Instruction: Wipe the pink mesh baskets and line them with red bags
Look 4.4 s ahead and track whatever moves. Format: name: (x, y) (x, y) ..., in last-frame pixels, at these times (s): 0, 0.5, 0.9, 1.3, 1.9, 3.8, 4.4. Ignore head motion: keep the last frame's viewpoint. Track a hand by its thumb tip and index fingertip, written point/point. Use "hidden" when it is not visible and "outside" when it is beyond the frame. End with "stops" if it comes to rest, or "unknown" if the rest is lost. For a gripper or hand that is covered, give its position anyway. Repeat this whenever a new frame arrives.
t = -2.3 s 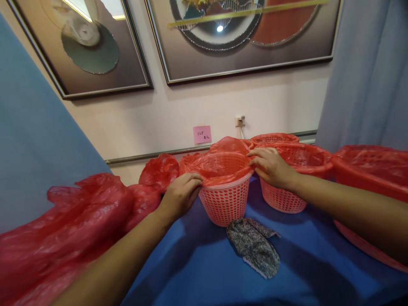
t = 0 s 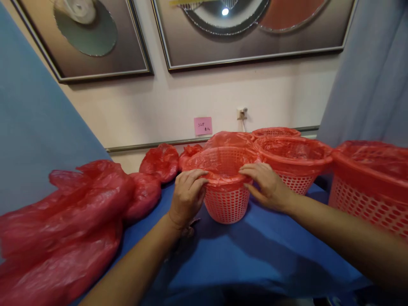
left hand: (204, 184)/(209, 183) (191, 185)/(193, 186) (193, 189)/(194, 190) (190, 194)/(193, 197) (191, 171)/(186, 173) (189, 171)/(184, 173) (186, 171)/(180, 157)
right hand: (247, 183)/(239, 175) (252, 183)/(239, 182) (256, 179)/(243, 170) (239, 186)/(227, 180) (248, 175)/(241, 178) (218, 184)/(219, 184) (225, 185)/(226, 185)

